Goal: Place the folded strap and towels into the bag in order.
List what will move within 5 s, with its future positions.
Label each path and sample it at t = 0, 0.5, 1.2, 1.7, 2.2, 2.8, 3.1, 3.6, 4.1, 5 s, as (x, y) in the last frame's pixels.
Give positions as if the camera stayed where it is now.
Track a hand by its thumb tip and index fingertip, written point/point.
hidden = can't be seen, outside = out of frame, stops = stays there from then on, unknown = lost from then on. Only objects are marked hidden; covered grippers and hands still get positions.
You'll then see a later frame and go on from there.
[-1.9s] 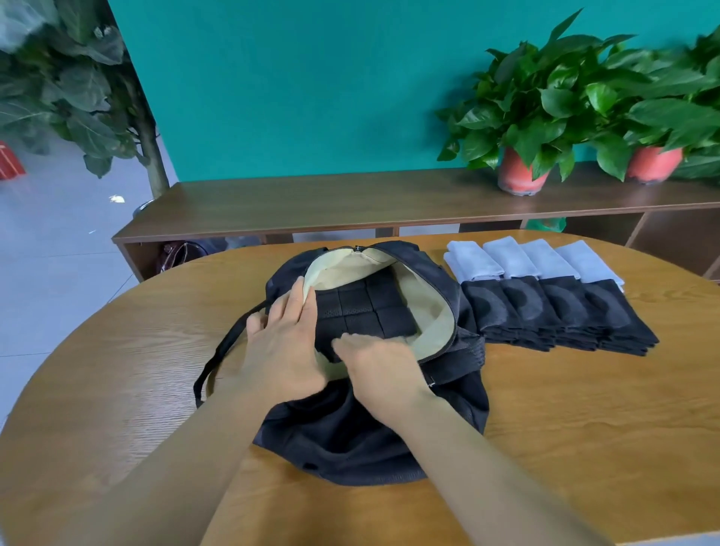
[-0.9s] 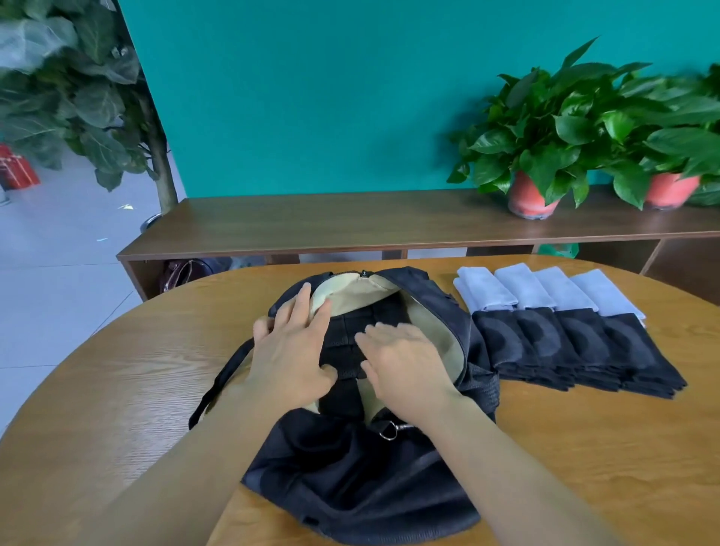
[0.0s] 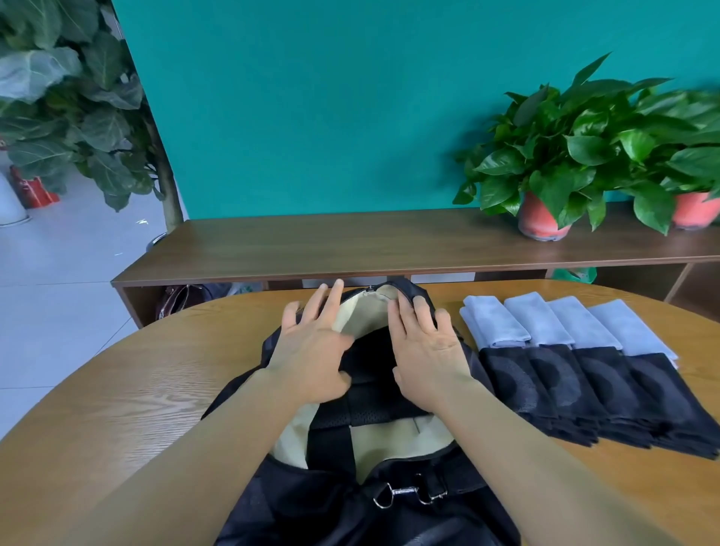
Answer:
black duffel bag with cream lining: (369, 439) (379, 419) (367, 410) (361, 428) (364, 430) (377, 437) (368, 437) (376, 447) (341, 427) (341, 427)
folded black strap with gray ring: (515, 381) (515, 381) (515, 381) (515, 381) (515, 381) (515, 381) (515, 381) (515, 381) (515, 381) (533, 446)
folded black strap with gray ring: (565, 379) (565, 379) (565, 379) (565, 379) (565, 379) (565, 379) (565, 379) (565, 379) (565, 379) (570, 398)
left hand: (343, 371)/(345, 359) (330, 342)/(337, 317) (319, 345)/(338, 300) (321, 355)/(330, 307) (327, 397)/(343, 350) (324, 417)/(302, 425) (316, 414)/(286, 405) (393, 416)/(372, 351) (536, 379)/(554, 337) (527, 412)/(556, 376)
right hand: (397, 356)/(396, 291) (353, 385)/(342, 335) (328, 346)/(328, 305) (363, 353)/(358, 310) (378, 427)/(394, 413) (460, 483)/(459, 495) (454, 468)/(450, 481) (469, 483)/(438, 461) (605, 439)/(598, 401) (589, 480)/(568, 453)

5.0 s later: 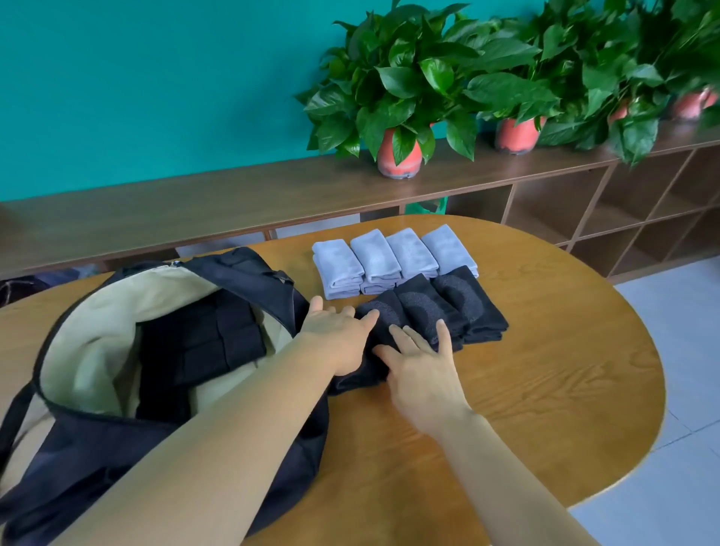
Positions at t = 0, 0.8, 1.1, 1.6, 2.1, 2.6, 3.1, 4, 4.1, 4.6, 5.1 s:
black duffel bag with cream lining: (163, 383) (163, 383) (163, 383) (163, 383) (163, 383) (163, 383) (163, 383) (163, 383) (163, 383) (163, 383) (145, 384)
folded black strap with gray ring: (358, 366) (420, 444) (404, 437) (415, 434) (410, 432) (410, 434) (409, 434) (178, 322) (184, 318) (192, 311) (183, 313)
folded black strap with gray ring: (386, 319) (423, 376) (424, 372) (397, 373) stops
left hand: (346, 339)/(376, 302) (391, 390)/(386, 343) (380, 409)/(403, 363) (377, 413)/(360, 365) (381, 418)/(360, 392) (382, 429)/(371, 393) (378, 414)/(363, 422) (144, 335)/(148, 307) (152, 335)/(153, 302) (178, 351)/(163, 299) (125, 278)/(141, 268)
right hand: (400, 381)/(385, 364) (484, 393)/(447, 391) (418, 407)/(454, 369) (451, 392)/(470, 360) (438, 409)/(453, 393) (437, 414)/(453, 397) (448, 412)/(461, 410) (212, 364)/(201, 332) (214, 361)/(205, 327) (213, 317)/(215, 286) (205, 324)/(205, 286)

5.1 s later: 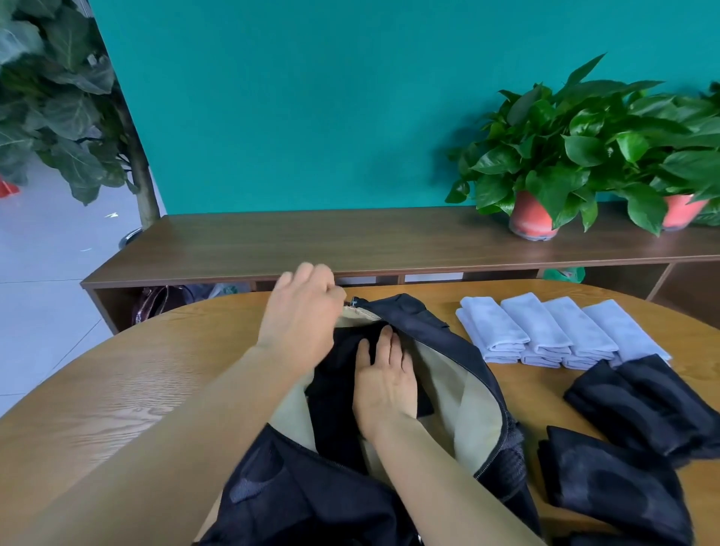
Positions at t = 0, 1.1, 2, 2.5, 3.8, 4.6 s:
black duffel bag with cream lining: (371, 433) (378, 406) (377, 404) (374, 413) (367, 431) (357, 432)
folded black strap with gray ring: (351, 351) (374, 327) (368, 327) (368, 331) (353, 333) (353, 333)
left hand: (324, 310)/(336, 303) (319, 318)/(347, 290) (315, 321)/(348, 283) (316, 344)/(332, 324) (304, 348)/(324, 311) (472, 458)/(486, 413)
right hand: (371, 366)/(372, 326) (358, 374)/(360, 356) (351, 343)/(351, 324) (334, 364)/(324, 323) (420, 341)/(410, 306) (591, 483)/(564, 455)

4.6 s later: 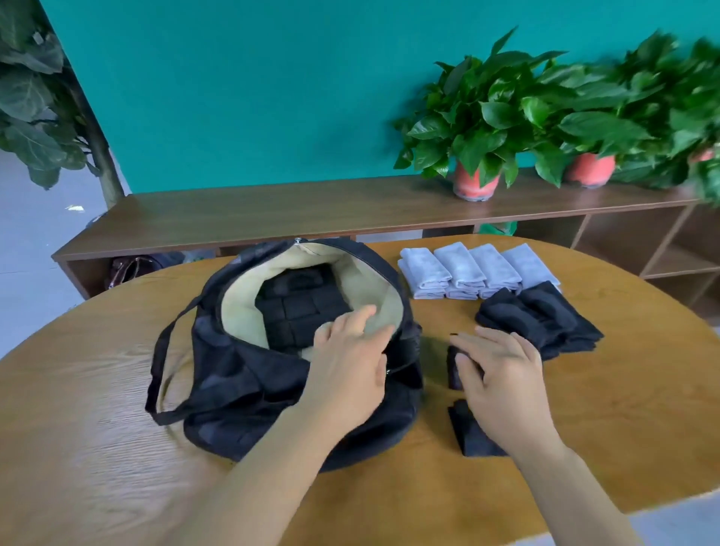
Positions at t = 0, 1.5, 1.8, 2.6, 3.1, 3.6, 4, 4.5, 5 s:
folded black strap with gray ring: (461, 366) (506, 371) (514, 366) (317, 305) (303, 296) (307, 296) (302, 292) stops
folded black strap with gray ring: (475, 431) (475, 431) (475, 431) (475, 431) (475, 431) (475, 431) (475, 431) (475, 431) (496, 433)
left hand: (381, 347)/(394, 318) (471, 359)/(456, 321) (475, 346)/(457, 310) (283, 299)/(306, 291) (284, 308)/(289, 298) (283, 329)/(294, 284) (284, 326)/(292, 291) (324, 318)/(333, 286) (479, 403)/(472, 390)
right hand: (465, 357)/(451, 343) (529, 371)/(539, 362) (543, 358)/(546, 341) (339, 286)/(346, 283) (324, 284)/(327, 273) (325, 288)/(328, 266) (325, 314)/(318, 279) (355, 317)/(339, 291) (534, 414)/(554, 438)

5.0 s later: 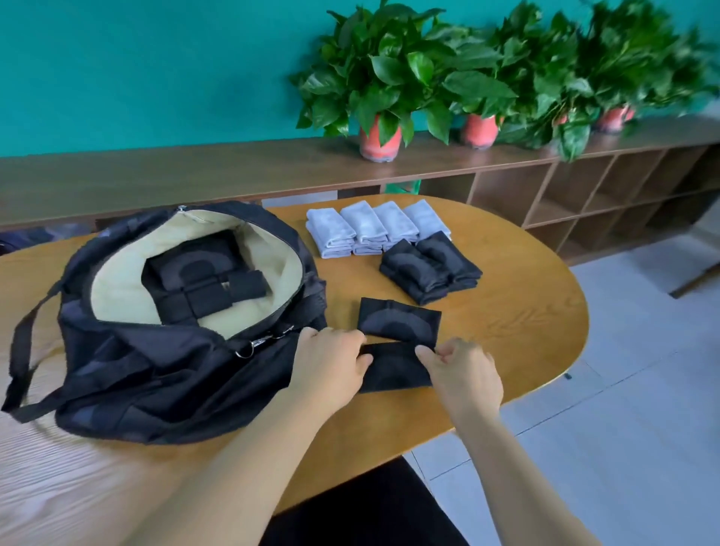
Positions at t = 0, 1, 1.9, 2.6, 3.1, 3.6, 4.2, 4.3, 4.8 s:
folded black strap with gray ring: (394, 367) (374, 344) (202, 287) (204, 291) (201, 287) (208, 286) stops
left hand: (373, 342)/(370, 332) (347, 332)/(330, 311) (178, 275)/(164, 265) (184, 298)/(193, 278) (171, 282)/(183, 264) (332, 303)/(344, 291) (373, 305)/(376, 292) (375, 309)/(373, 301) (367, 306)/(359, 295)
right hand: (421, 344)/(438, 361) (394, 333)/(419, 321) (224, 261)/(237, 248) (219, 292)/(225, 287) (231, 289)/(223, 282) (388, 309)/(377, 308) (425, 312)/(440, 318) (425, 316)/(439, 323) (428, 303)/(438, 312)

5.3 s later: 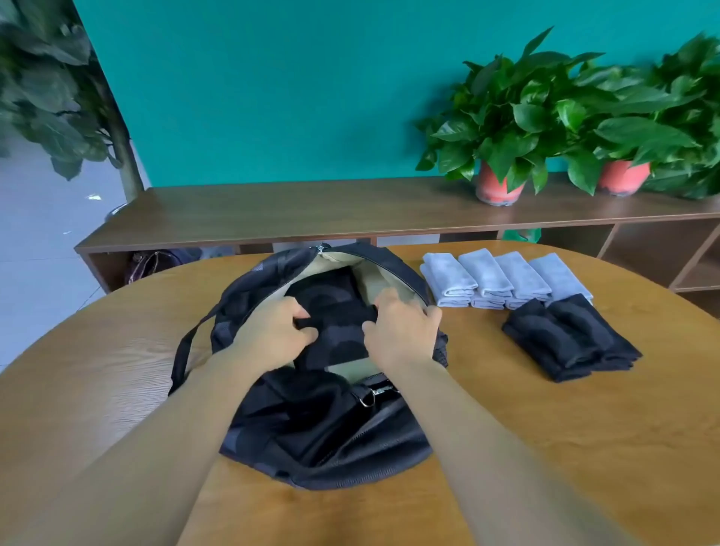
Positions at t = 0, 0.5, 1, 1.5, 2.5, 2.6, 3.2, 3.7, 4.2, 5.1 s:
black duffel bag with cream lining: (328, 366) (328, 366) (328, 366) (326, 366) (335, 375) (334, 375) (328, 351) stops
folded black strap with gray ring: (338, 341) (334, 351) (337, 350) (344, 346) (355, 362) stops
pile of folded black straps: (570, 335) (570, 335) (570, 335) (570, 335) (570, 335) (570, 335) (570, 335) (565, 330) (555, 337) (513, 378)
left hand: (316, 329)/(309, 324) (312, 340)/(301, 332) (326, 375)/(333, 351) (324, 390)/(333, 346) (316, 424)/(335, 358) (323, 429)/(335, 358) (354, 340)/(366, 318) (506, 317)/(522, 307) (543, 312)/(567, 296) (527, 370)/(513, 339)
right hand: (371, 314)/(381, 302) (367, 336)/(376, 315) (355, 336)/(359, 331) (343, 402)/(333, 375) (404, 442)/(406, 438) (406, 440)/(408, 448) (444, 424)/(408, 386) (552, 352)/(579, 322) (565, 327)/(593, 316) (550, 373)/(527, 340)

